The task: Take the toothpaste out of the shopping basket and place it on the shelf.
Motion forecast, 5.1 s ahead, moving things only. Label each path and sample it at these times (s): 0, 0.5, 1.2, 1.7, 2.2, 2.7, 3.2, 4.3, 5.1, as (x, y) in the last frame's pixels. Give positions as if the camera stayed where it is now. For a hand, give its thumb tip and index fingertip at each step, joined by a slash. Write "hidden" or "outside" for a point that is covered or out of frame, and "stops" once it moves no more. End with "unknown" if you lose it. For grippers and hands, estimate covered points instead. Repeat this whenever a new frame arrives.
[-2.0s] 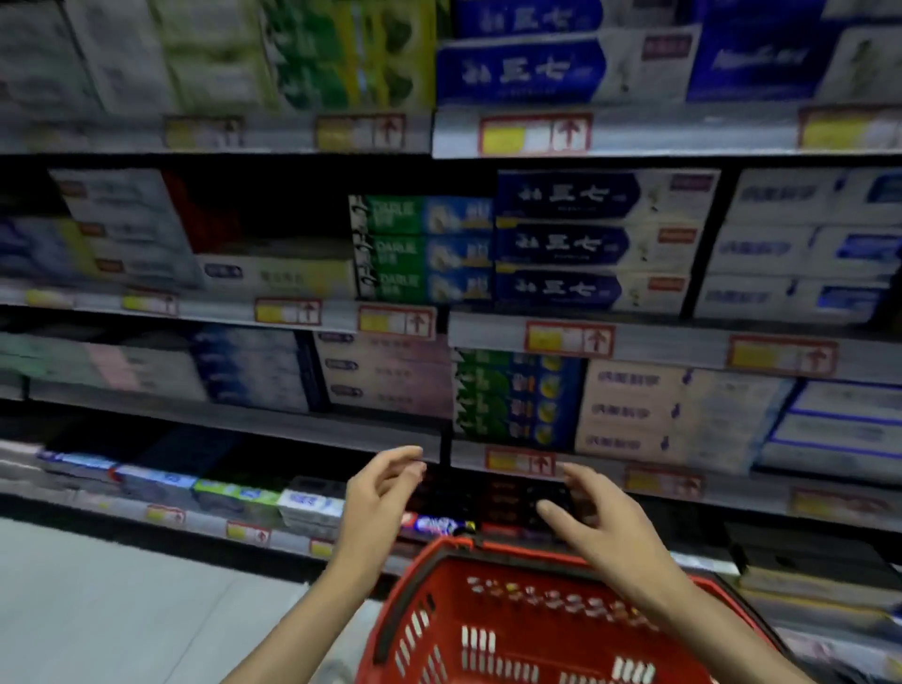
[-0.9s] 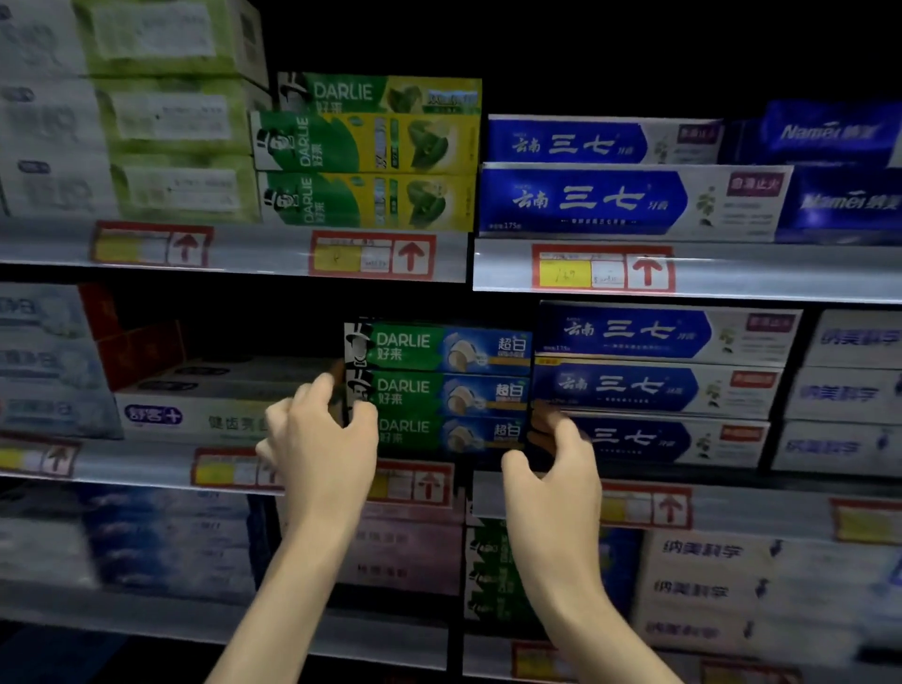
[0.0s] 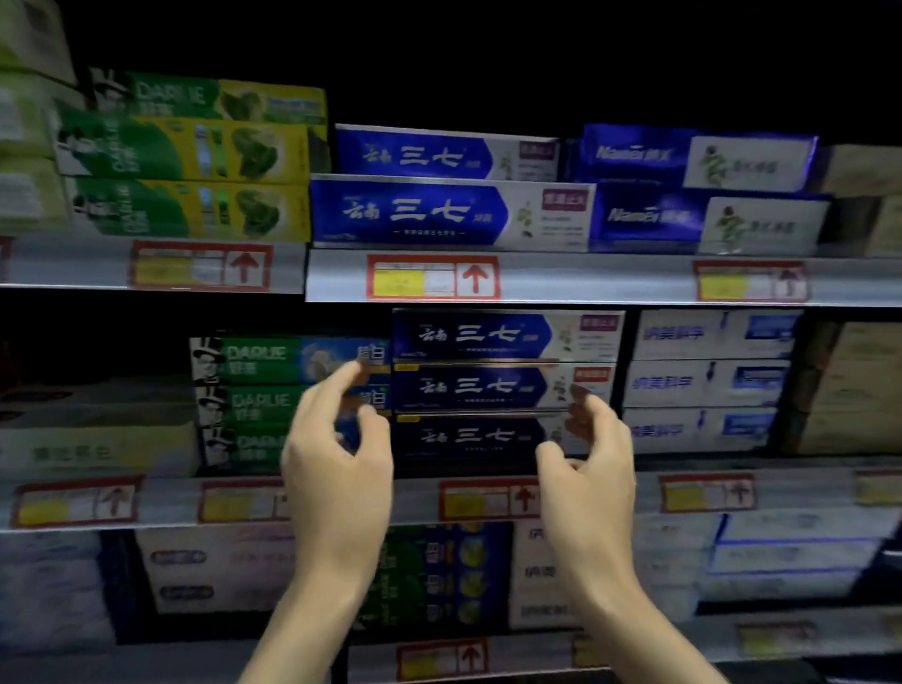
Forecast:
left hand: (367, 398)/(355, 349) (421, 425)/(416, 392) (420, 433)/(386, 399) (424, 427)/(387, 391) (416, 431)/(422, 423) (418, 428)/(423, 413) (441, 414)/(438, 363) (690, 439)/(645, 383) (670, 434)/(630, 396)
right hand: (550, 436)/(587, 381) (596, 424)/(602, 376) (601, 433)/(607, 378) (602, 432)/(604, 377) (603, 433)/(607, 382) (602, 434)/(606, 377) (591, 432)/(590, 381) (803, 430)/(815, 381) (773, 442)/(786, 435)

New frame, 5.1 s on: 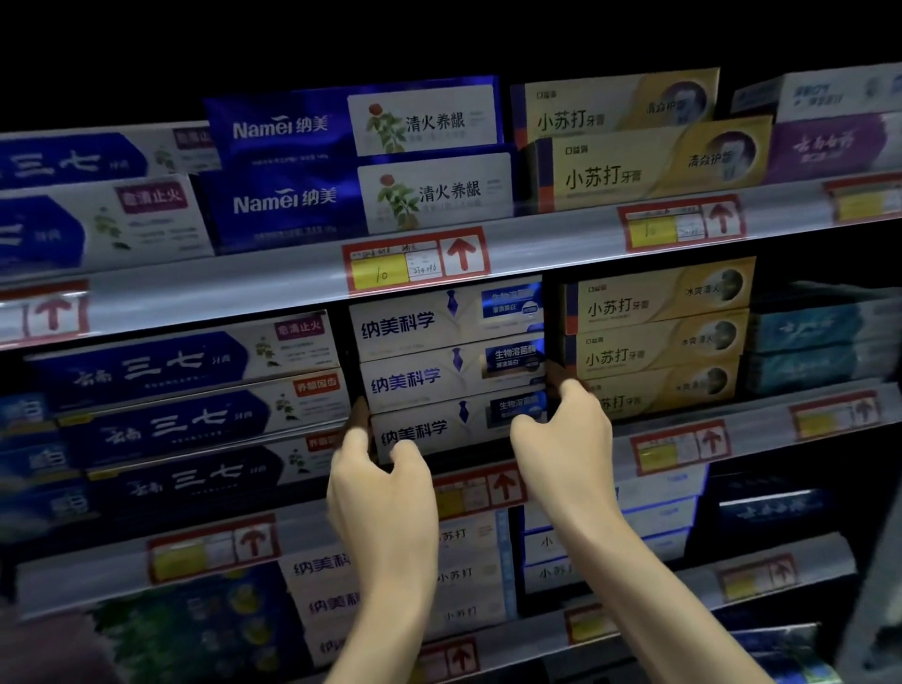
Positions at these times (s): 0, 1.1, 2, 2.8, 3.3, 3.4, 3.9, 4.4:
left hand: (395, 441)/(366, 403) (424, 419)/(376, 391) (614, 399)/(554, 357) (615, 410)/(638, 410) (558, 495)/(551, 436) (537, 562)/(532, 501) (589, 615)/(522, 558) (604, 604)/(535, 537)
right hand: (526, 427)/(535, 418) (506, 413)/(515, 380) (758, 388)/(796, 330) (738, 407)/(723, 363) (775, 423)/(791, 362) (784, 478)/(786, 421) (715, 610)/(719, 526) (687, 604)/(705, 496)

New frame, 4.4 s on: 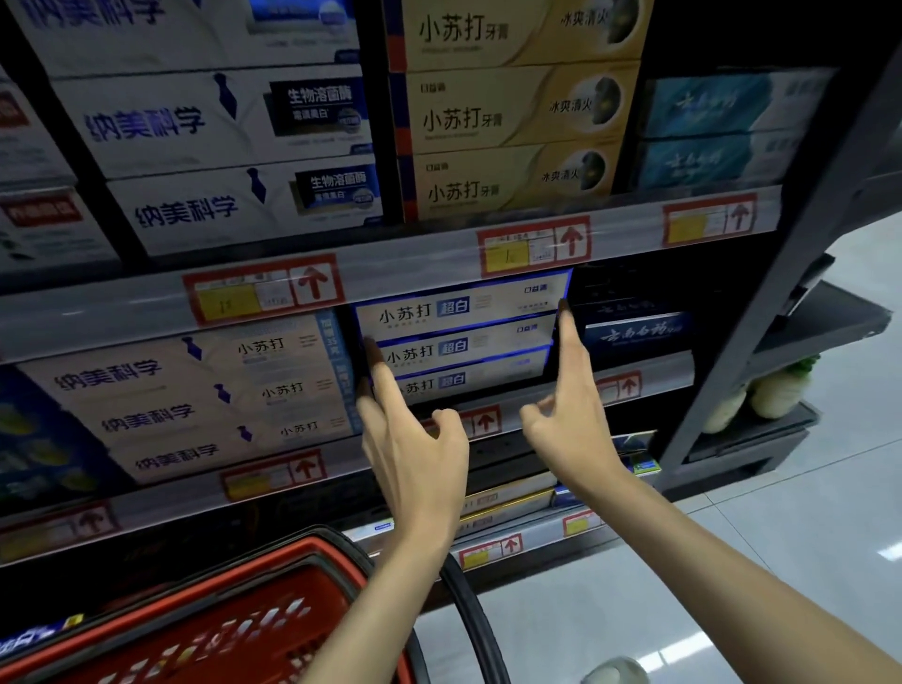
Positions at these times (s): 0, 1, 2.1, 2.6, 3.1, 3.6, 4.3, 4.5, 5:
left hand: (440, 410)/(368, 346) (437, 411)/(371, 360) (425, 412)/(365, 370) (434, 411)/(379, 369) (430, 410)/(376, 370) (220, 506)/(179, 427) (73, 498)/(53, 440) (83, 490)/(65, 436) (97, 485)/(93, 435)
right hand: (526, 409)/(560, 305) (522, 407)/(543, 322) (536, 407)/(544, 348) (534, 406)/(537, 350) (537, 411)/(545, 341) (403, 421)/(426, 360) (299, 439)/(336, 382) (286, 439)/(323, 381) (300, 434)/(334, 379)

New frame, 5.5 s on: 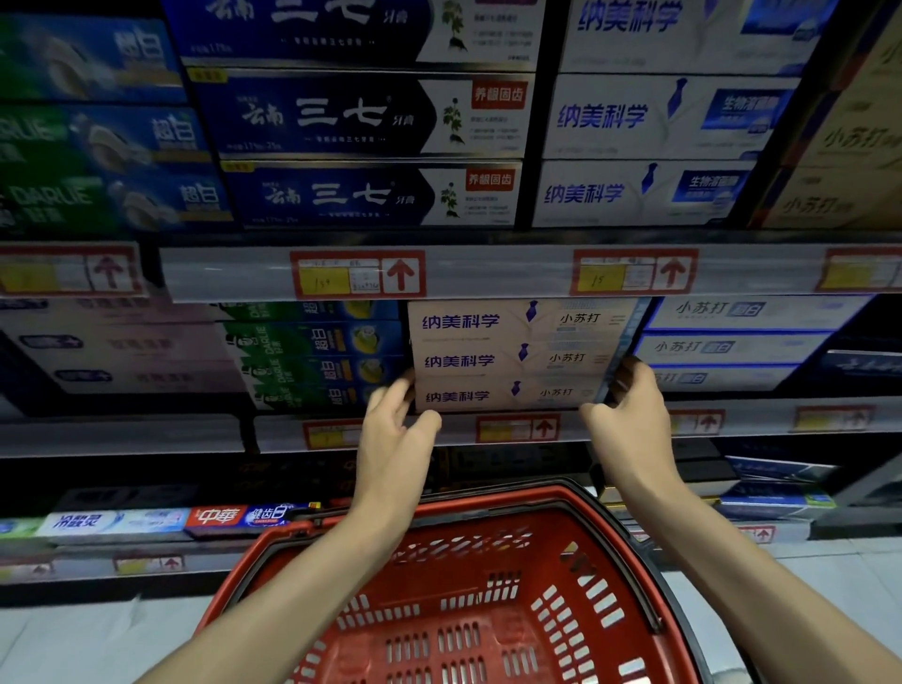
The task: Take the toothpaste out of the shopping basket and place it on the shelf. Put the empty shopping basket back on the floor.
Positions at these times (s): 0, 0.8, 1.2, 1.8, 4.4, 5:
left hand: (432, 414)/(413, 366) (236, 423)/(224, 381) (193, 404)/(173, 351) (171, 398)/(174, 346) outside outside
right hand: (584, 412)/(607, 359) (411, 506)/(425, 412) (331, 433)/(376, 366) (376, 443)/(412, 367) unknown

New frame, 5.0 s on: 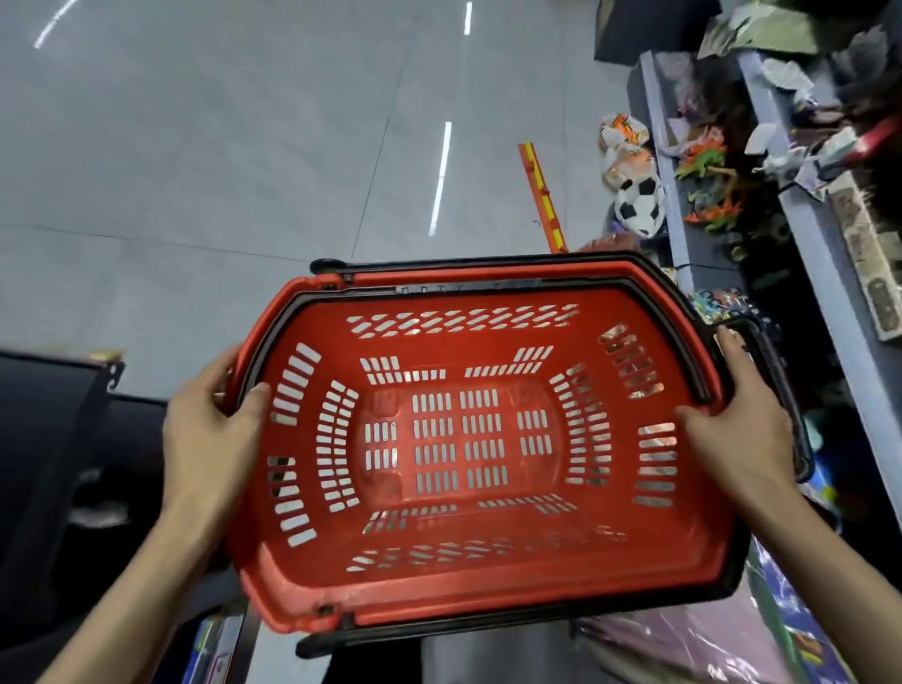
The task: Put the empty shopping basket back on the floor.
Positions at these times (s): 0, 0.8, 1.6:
red plastic shopping basket: (472, 440) (464, 253) (473, 252)
left hand: (264, 388)/(265, 343) (377, 217)/(381, 207) (399, 227)/(397, 222)
right hand: (685, 417)/(725, 330) (568, 269)/(592, 234) (553, 267)/(557, 247)

